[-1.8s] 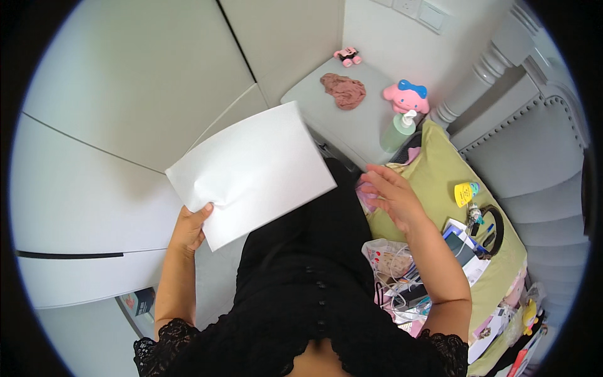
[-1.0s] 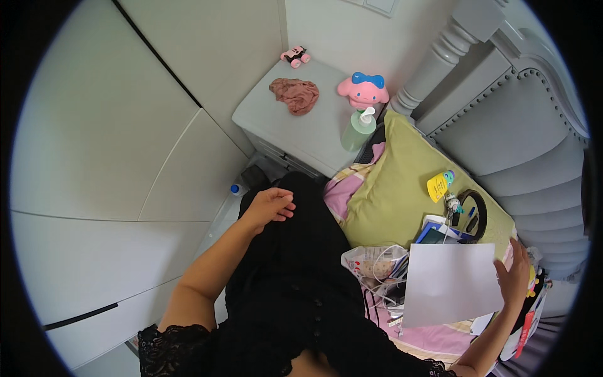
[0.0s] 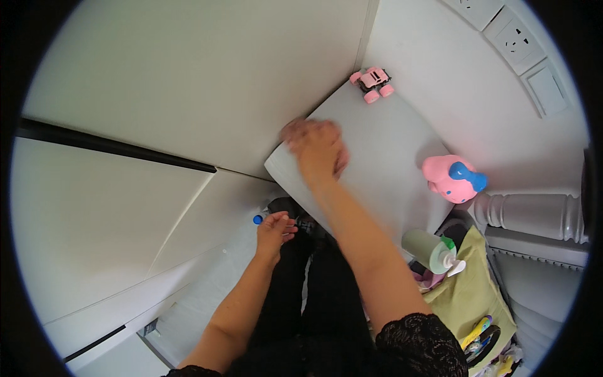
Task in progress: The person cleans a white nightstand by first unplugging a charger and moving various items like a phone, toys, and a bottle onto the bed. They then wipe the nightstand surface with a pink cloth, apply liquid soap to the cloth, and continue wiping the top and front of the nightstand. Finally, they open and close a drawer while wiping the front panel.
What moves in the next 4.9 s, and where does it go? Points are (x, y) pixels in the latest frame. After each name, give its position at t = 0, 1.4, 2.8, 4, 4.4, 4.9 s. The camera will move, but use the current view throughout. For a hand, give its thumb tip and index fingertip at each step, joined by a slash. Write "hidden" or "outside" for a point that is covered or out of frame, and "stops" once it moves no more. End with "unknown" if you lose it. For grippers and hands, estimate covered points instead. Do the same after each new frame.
pink cleaning cloth: (316, 143) (304, 200) (370, 280) (413, 211) (301, 215) (308, 233)
green pump bottle: (429, 250) (429, 250) (425, 219) (340, 106) stops
left hand: (285, 217)/(287, 215) (278, 261)/(280, 255) (428, 235)/(421, 196) (306, 226)/(282, 204) (249, 237)/(238, 225) (268, 251)/(260, 237)
right hand: (299, 145)/(300, 135) (290, 206)/(288, 203) (396, 262)/(395, 266) (397, 197)/(410, 194) (307, 214)/(313, 204) (290, 237)/(289, 227)

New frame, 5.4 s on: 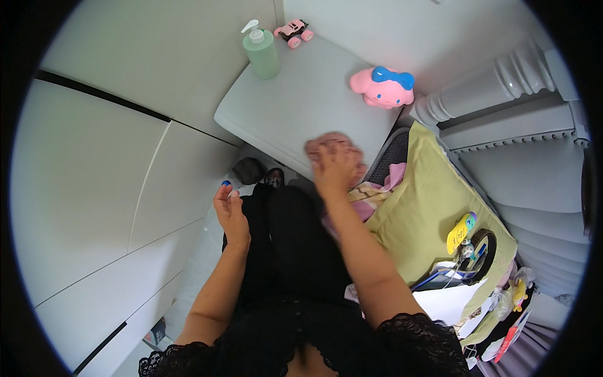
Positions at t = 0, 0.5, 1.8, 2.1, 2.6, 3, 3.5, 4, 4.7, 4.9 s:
pink cleaning cloth: (334, 156) (328, 160) (299, 166) (315, 178) (293, 155) (340, 172) (327, 152) (309, 146) (293, 140) (293, 139)
left hand: (232, 193)/(225, 185) (235, 187)/(228, 178) (248, 163)/(290, 164) (254, 160)/(296, 163) (294, 157)/(293, 139) (347, 192)/(357, 183) (333, 175)/(335, 167) (323, 162)/(322, 156) (320, 164)/(314, 147) (318, 161)/(314, 149)
right hand: (319, 162)/(320, 148) (315, 172)/(312, 161) (321, 157)/(308, 139) (328, 172)/(319, 163) (345, 191)/(341, 185) (359, 228)/(359, 225) (357, 228)/(356, 222) (354, 225)/(354, 223) stops

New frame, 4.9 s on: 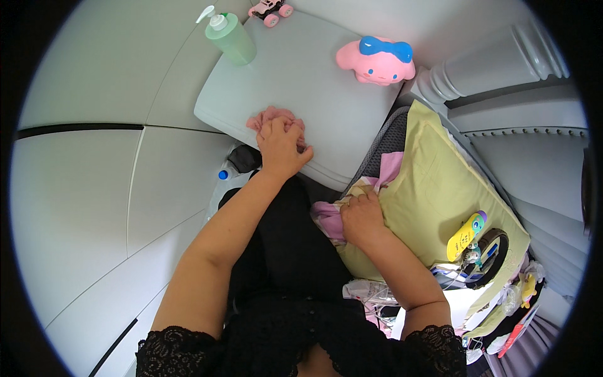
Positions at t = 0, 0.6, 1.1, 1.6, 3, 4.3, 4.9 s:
pink cleaning cloth: (277, 127) (347, 130) (211, 117) (200, 105) (256, 173) (218, 302) (235, 286)
left hand: (307, 149)/(301, 136) (351, 156)/(357, 144) (230, 120)/(220, 111) (218, 107)/(205, 98) (225, 168)/(243, 143) (232, 304)/(235, 323) (237, 319)/(193, 283)
right hand: (348, 217)/(350, 211) (352, 168)/(354, 164) (343, 168)/(344, 165) (345, 170)/(345, 166) (331, 169)/(331, 155) (250, 330)/(219, 286) (258, 280)/(253, 248)

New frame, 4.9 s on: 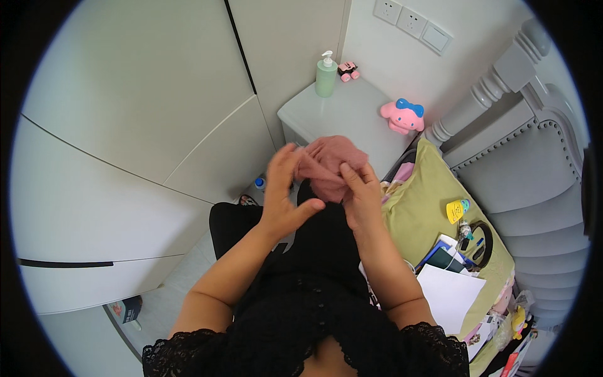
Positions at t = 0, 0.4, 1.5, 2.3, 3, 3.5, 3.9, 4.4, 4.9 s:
pink cleaning cloth: (330, 166) (318, 181) (309, 189) (326, 155) (336, 192) (330, 161) (326, 141) (282, 151) (342, 112)
left hand: (320, 193)/(302, 154) (283, 181)/(303, 162) (297, 178)/(315, 176) (281, 166)/(286, 174) (261, 179)/(266, 181) (256, 185)/(260, 187) (241, 189)/(244, 191) (251, 182)/(254, 185) (259, 187)/(261, 190)
right hand: (347, 164)/(345, 152) (356, 168)/(349, 155) (317, 209)/(316, 181) (316, 166)/(310, 157) (332, 200)/(328, 198) (329, 174)/(321, 163) (327, 144)/(322, 137) (289, 153)/(280, 149) (330, 119)/(332, 110)

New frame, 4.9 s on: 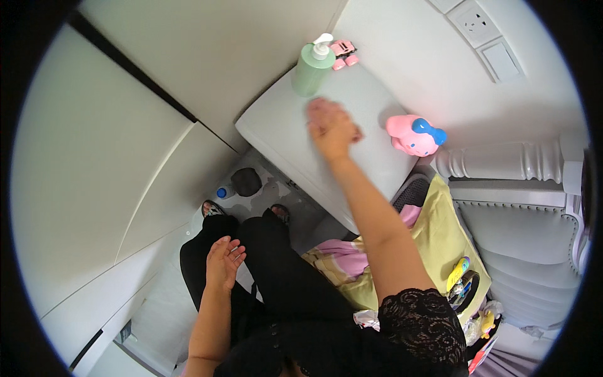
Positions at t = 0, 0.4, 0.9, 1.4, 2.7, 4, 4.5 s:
pink cleaning cloth: (330, 119) (342, 132) (289, 194) (314, 187) (329, 170) (397, 129) (322, 178)
pink piggy bank with blue bow: (416, 135) (416, 135) (416, 135) (416, 135) (398, 142) (318, 161) (310, 164)
left hand: (225, 239)/(228, 238) (225, 235)/(229, 233) (234, 241)/(237, 241) (240, 238)/(240, 236) (394, 131)/(378, 126) (287, 154)/(287, 144) (268, 163)/(271, 151)
right hand: (312, 128)/(316, 116) (337, 143)/(332, 136) (283, 204)/(279, 203) (306, 195)/(303, 193) (329, 180)/(329, 173) (391, 136)/(391, 128) (308, 180)/(306, 172)

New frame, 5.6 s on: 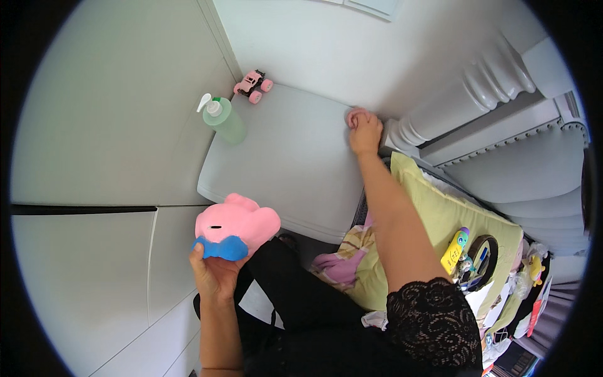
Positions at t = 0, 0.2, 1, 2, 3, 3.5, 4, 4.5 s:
pink cleaning cloth: (360, 120) (339, 162) (356, 146) (367, 145) (349, 144) (332, 185) (334, 186) (338, 138)
pink piggy bank with blue bow: (236, 228) (237, 224) (241, 234) (245, 233) (294, 155) (344, 114) (352, 111) (349, 109)
left hand: (196, 241)/(215, 223) (198, 237)/(218, 219) (201, 246)/(219, 227) (205, 247)/(223, 226) (270, 144)/(281, 147) (337, 87)/(332, 101) (349, 79)/(342, 98) (223, 222)/(225, 216)
right hand: (356, 128)/(356, 120) (336, 167)/(336, 159) (358, 146)/(355, 148) (368, 150)/(365, 139) (350, 151)/(350, 145) (318, 191)/(316, 186) (317, 191)/(316, 184) (335, 154)/(332, 144)

